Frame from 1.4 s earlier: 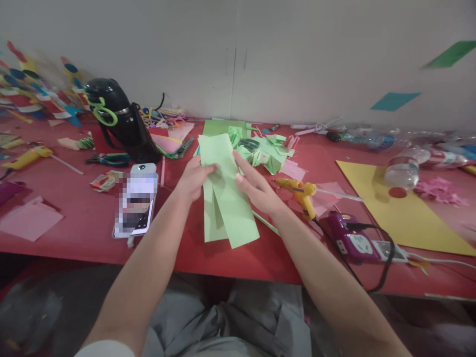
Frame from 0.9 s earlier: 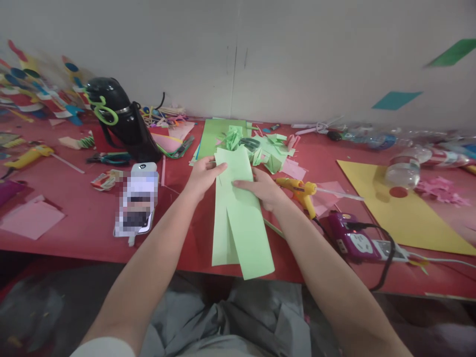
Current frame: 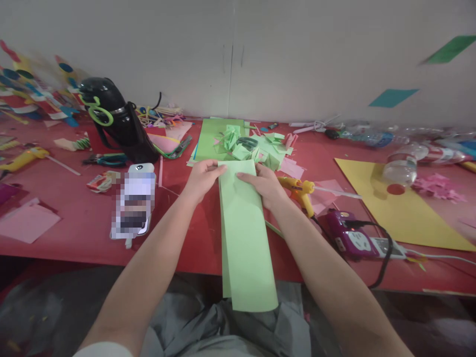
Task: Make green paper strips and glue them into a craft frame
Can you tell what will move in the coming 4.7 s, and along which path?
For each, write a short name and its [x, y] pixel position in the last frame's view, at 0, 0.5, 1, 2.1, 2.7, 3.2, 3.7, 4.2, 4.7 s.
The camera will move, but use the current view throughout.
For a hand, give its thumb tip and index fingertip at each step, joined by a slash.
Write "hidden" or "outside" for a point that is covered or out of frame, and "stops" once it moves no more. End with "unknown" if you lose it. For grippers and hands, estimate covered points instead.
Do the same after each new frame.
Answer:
light green paper sheet: [245, 232] [247, 230] [247, 230] [244, 240] [245, 228] [245, 216] [243, 209] [240, 216] [239, 222]
left hand: [231, 166]/[227, 167] [230, 165]/[226, 168] [229, 164]/[226, 168] [231, 162]/[225, 168] [226, 159]/[221, 164] [230, 164]/[227, 170] [237, 178]/[231, 180] [230, 163]/[227, 168] [221, 159]/[217, 160]
right hand: [234, 175]/[241, 166] [235, 173]/[243, 165] [235, 174]/[243, 165] [245, 163]/[248, 165] [236, 180]/[235, 171] [238, 174]/[241, 167] [242, 170]/[247, 163] [237, 175]/[241, 167] [231, 181]/[235, 172]

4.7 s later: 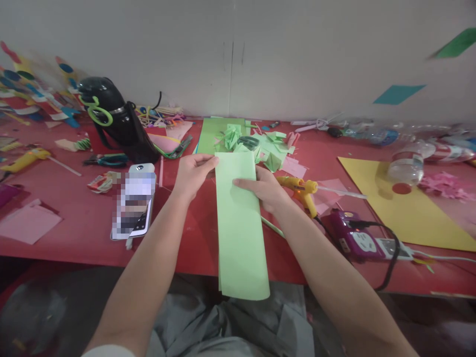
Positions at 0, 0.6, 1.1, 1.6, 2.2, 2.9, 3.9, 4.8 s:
light green paper sheet: [240, 223] [239, 224] [240, 223] [250, 240] [249, 229] [249, 227] [239, 227] [230, 238]
left hand: [222, 159]/[218, 160] [223, 158]/[218, 158] [223, 158]/[218, 158] [236, 168]/[230, 167] [238, 168]/[235, 171] [236, 166]/[234, 173] [229, 163]/[226, 170] [223, 159]/[221, 165]
right hand: [232, 181]/[236, 172] [232, 182]/[235, 171] [232, 181]/[236, 170] [243, 170]/[251, 162] [250, 172]/[253, 169] [250, 171]/[255, 166] [254, 167]/[253, 171] [249, 168]/[248, 179]

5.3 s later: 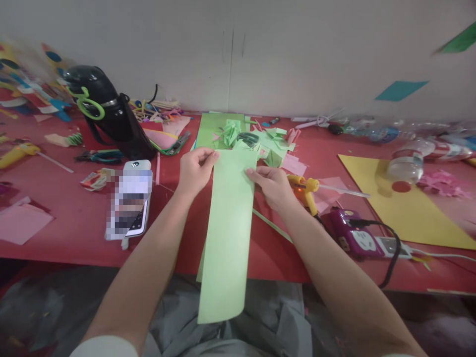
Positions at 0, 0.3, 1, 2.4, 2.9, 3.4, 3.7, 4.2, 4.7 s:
light green paper sheet: [229, 231] [233, 230] [234, 216] [226, 191] [225, 180] [225, 167] [242, 139] [246, 134] [244, 140]
left hand: [220, 153]/[217, 159] [218, 152]/[215, 157] [210, 145]/[209, 150] [191, 136]/[191, 143] [185, 135]/[185, 141] [173, 125]/[190, 141] [234, 170]/[230, 174] [239, 183]/[231, 182] [237, 181]/[227, 183]
right hand: [247, 167]/[245, 174] [247, 168]/[245, 175] [240, 174]/[244, 179] [236, 178]/[236, 180] [238, 182]/[241, 181] [241, 177]/[245, 160] [251, 165]/[262, 146] [253, 164]/[263, 146] [242, 174]/[252, 154]

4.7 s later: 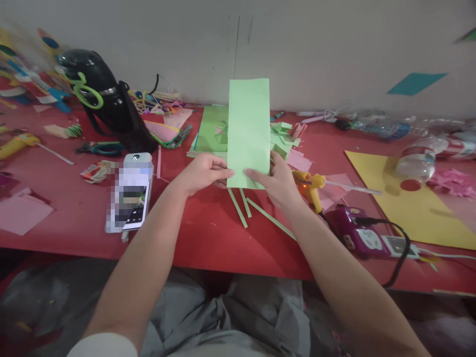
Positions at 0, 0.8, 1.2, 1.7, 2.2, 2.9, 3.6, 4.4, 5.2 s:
light green paper sheet: [248, 133] [248, 133] [249, 133] [244, 131] [237, 131] [261, 136] outside [232, 295] [232, 289]
left hand: [240, 175]/[230, 177] [240, 177]/[227, 178] [240, 177]/[227, 178] [236, 175]/[225, 173] [229, 169]/[220, 161] [229, 131]/[229, 126] [223, 187]/[213, 194] [220, 213]/[217, 215] [220, 213]/[215, 217]
right hand: [246, 169]/[256, 148] [246, 169]/[255, 149] [245, 169]/[255, 152] [248, 167]/[256, 148] [252, 165]/[257, 158] [292, 144]/[286, 139] [295, 180]/[272, 181] [252, 216]/[254, 223] [261, 207]/[256, 210]

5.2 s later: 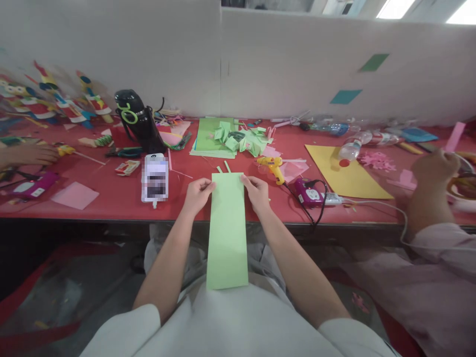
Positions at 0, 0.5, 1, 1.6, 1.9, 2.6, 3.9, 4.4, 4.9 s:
light green paper sheet: [228, 229] [225, 230] [226, 230] [228, 227] [230, 221] [228, 215] [225, 206] [227, 203] [235, 213]
left hand: [217, 184]/[214, 189] [218, 185]/[214, 189] [219, 185]/[216, 189] [216, 183]/[214, 187] [214, 181]/[213, 185] [210, 178]/[209, 181] [201, 175]/[201, 177] [200, 176]/[199, 180] [222, 195]/[222, 192]
right hand: [242, 176]/[240, 181] [246, 173]/[244, 177] [245, 174]/[243, 183] [243, 175]/[239, 183] [239, 178]/[240, 188] [234, 180]/[239, 191] [232, 186]/[242, 195] [234, 184]/[242, 194] [232, 196]/[236, 202]

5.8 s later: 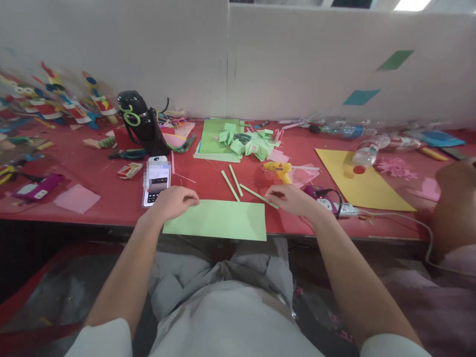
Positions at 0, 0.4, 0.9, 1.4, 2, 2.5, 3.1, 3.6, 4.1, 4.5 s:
light green paper sheet: [217, 219] [224, 219] [216, 220] [220, 221] [218, 226] [232, 221] [250, 194] [233, 183] [226, 190] [224, 193]
left hand: [197, 200]/[198, 205] [206, 201]/[207, 205] [196, 202]/[197, 205] [200, 204]/[201, 207] [236, 207]/[237, 210] [207, 206]/[207, 209] [194, 198]/[192, 203] [224, 190]/[223, 188] [218, 188]/[216, 191] [219, 190]/[217, 195]
right hand: [265, 197]/[265, 201] [235, 203]/[233, 207] [258, 204]/[259, 208] [253, 205]/[253, 208] [248, 208]/[247, 212] [265, 204]/[264, 210] [288, 193]/[287, 195] [256, 202]/[258, 197] [231, 223]/[238, 192] [235, 218]/[238, 195]

